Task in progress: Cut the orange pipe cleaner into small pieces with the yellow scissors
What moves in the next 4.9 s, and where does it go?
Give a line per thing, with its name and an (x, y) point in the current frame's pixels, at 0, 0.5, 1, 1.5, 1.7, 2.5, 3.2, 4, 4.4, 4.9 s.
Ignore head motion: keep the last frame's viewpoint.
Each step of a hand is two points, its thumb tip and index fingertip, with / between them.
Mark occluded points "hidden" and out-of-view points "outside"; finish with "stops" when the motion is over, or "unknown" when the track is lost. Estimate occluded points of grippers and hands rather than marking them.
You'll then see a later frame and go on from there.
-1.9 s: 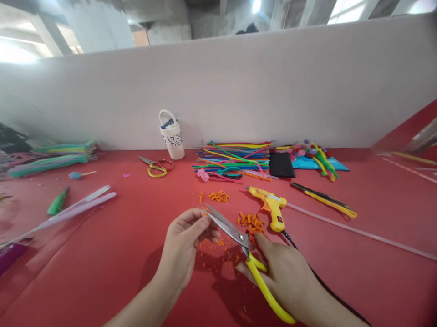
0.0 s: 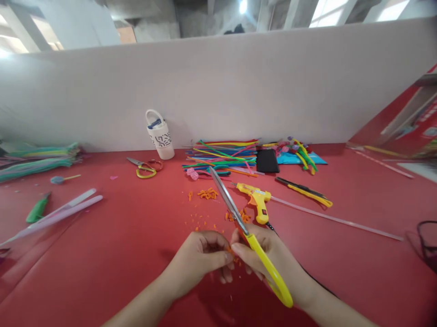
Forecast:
large yellow-handled scissors: (247, 234) (245, 234) (240, 236) (242, 237) (242, 240) (236, 249) (235, 247) (235, 249) (235, 246) (244, 231)
short orange pipe cleaner piece: (231, 252) (220, 236) (230, 250) (227, 242) (209, 221) (194, 214) (193, 211) (191, 210) (191, 209) (227, 245)
left hand: (234, 256)/(234, 260) (219, 237)/(214, 254) (230, 252)/(231, 256) (225, 245)/(225, 248) (210, 224)/(209, 227) (197, 219)/(199, 220) (198, 216)/(199, 218) (198, 216)/(198, 218) (199, 215)/(198, 218) (229, 250)/(229, 254)
right hand: (232, 244)/(236, 251) (238, 251)/(244, 252) (238, 252)/(243, 251) (235, 246)/(252, 249) (232, 246)/(250, 248) (231, 255)/(246, 251) (235, 252)/(246, 253) (232, 254)/(245, 255) (230, 252)/(247, 255) (229, 243)/(232, 245)

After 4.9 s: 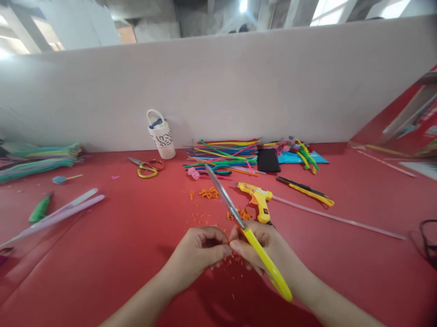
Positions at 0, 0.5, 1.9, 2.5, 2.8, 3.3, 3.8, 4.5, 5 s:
large yellow-handled scissors: (246, 230) (246, 230) (234, 245) (233, 245) (233, 246) (240, 237) (245, 233) (255, 223) (264, 199)
short orange pipe cleaner piece: (229, 244) (227, 243) (194, 207) (192, 207) (191, 206) (205, 215) (233, 248) (218, 231) (212, 223)
left hand: (231, 248)/(231, 253) (227, 243)/(227, 249) (195, 214)/(195, 216) (195, 214)/(195, 216) (195, 213)/(194, 216) (207, 222)/(205, 223) (232, 255)/(234, 257) (219, 233)/(216, 251) (210, 227)/(212, 235)
right hand: (231, 242)/(234, 244) (234, 242)/(233, 240) (232, 249)/(242, 247) (229, 251)/(241, 248) (229, 252)/(242, 249) (231, 242)/(246, 249) (238, 249)/(244, 251) (253, 237)/(257, 237) (260, 210)/(264, 214)

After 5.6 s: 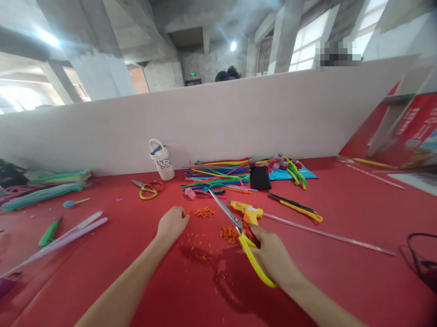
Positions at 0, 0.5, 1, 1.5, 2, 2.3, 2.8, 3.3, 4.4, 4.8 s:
large yellow-handled scissors: (242, 233) (241, 232) (217, 247) (222, 258) (221, 260) (222, 259) (225, 252) (225, 267) stops
short orange pipe cleaner piece: hidden (198, 227) (212, 257) (218, 265) (217, 265) (218, 265) (200, 242) (187, 229) (183, 228) (182, 228)
left hand: (185, 216)/(186, 219) (197, 228)/(198, 227) (212, 259)/(210, 259) (216, 271)/(221, 272) (214, 272)/(223, 273) (217, 272)/(220, 274) (203, 248)/(200, 250) (188, 237)/(188, 237) (185, 235)/(185, 238) (184, 235)/(186, 238)
right hand: (248, 245)/(251, 245) (241, 243)/(246, 245) (218, 259)/(225, 259) (225, 269)/(231, 267) (224, 269)/(230, 269) (223, 269)/(231, 269) (220, 263)/(236, 262) (223, 274)/(233, 268) (219, 273)/(232, 267) (217, 273)/(231, 268)

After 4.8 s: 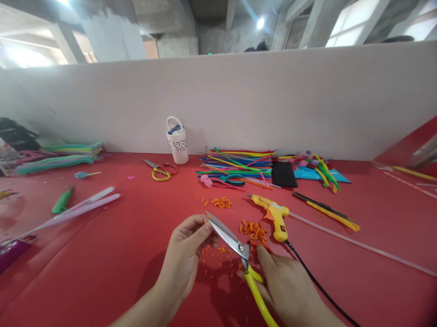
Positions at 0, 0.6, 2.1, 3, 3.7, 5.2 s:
large yellow-handled scissors: (246, 264) (246, 261) (247, 261) (248, 263) (248, 263) (259, 256)
short orange pipe cleaner piece: (208, 217) (207, 216) (211, 221) (208, 219) (207, 219) (246, 265)
left hand: (211, 225)/(213, 229) (211, 225)/(212, 227) (216, 228)/(218, 231) (213, 224)/(215, 229) (213, 225)/(215, 229) (249, 272)/(250, 273)
right hand: (241, 270)/(255, 266) (246, 265)/(257, 268) (240, 274)/(256, 268) (246, 266)/(256, 264) (245, 267)/(256, 267) (249, 262)/(253, 268)

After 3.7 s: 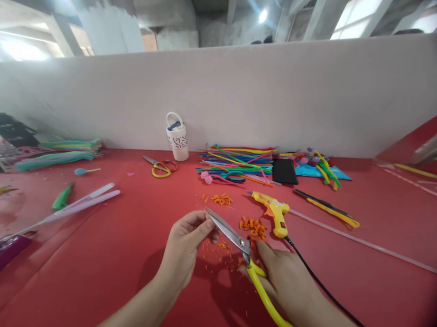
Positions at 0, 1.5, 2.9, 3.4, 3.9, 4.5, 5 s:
large yellow-handled scissors: (249, 259) (259, 252) (245, 255) (246, 255) (253, 248) (263, 243) (245, 255)
short orange pipe cleaner piece: (208, 215) (246, 261) (207, 215) (206, 214) (223, 226) (247, 261) (211, 217)
left hand: (213, 221)/(216, 225) (250, 267)/(251, 268) (212, 220)/(213, 224) (212, 220)/(212, 225) (225, 231)/(225, 234) (251, 265)/(248, 265) (214, 223)/(213, 225)
right hand: (245, 263)/(256, 262) (250, 258)/(254, 263) (245, 259)/(256, 257) (246, 260)/(258, 259) (245, 251)/(258, 261) (248, 252)/(252, 259) (240, 266)/(257, 261)

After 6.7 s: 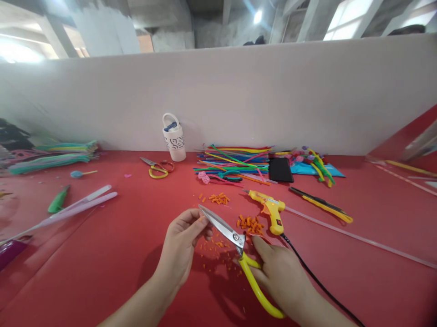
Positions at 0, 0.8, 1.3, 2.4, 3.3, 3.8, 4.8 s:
large yellow-handled scissors: (241, 252) (264, 235) (265, 213) (262, 223) (246, 245) (260, 238) (245, 252)
short orange pipe cleaner piece: (202, 213) (243, 250) (222, 234) (202, 194) hidden hidden hidden
short orange pipe cleaner piece: hidden hidden hidden hidden (239, 254) (241, 252) (210, 212)
left hand: (207, 217)/(208, 222) (242, 252)/(246, 264) (223, 232)/(220, 238) (206, 193)/(205, 192) (230, 264)/(236, 270) (238, 255)/(238, 266) (211, 219)/(209, 221)
right hand: (244, 258)/(253, 257) (246, 245)/(247, 250) (265, 223)/(273, 230) (260, 229)/(273, 238) (246, 258)/(252, 259) (253, 253)/(260, 254) (239, 260)/(255, 260)

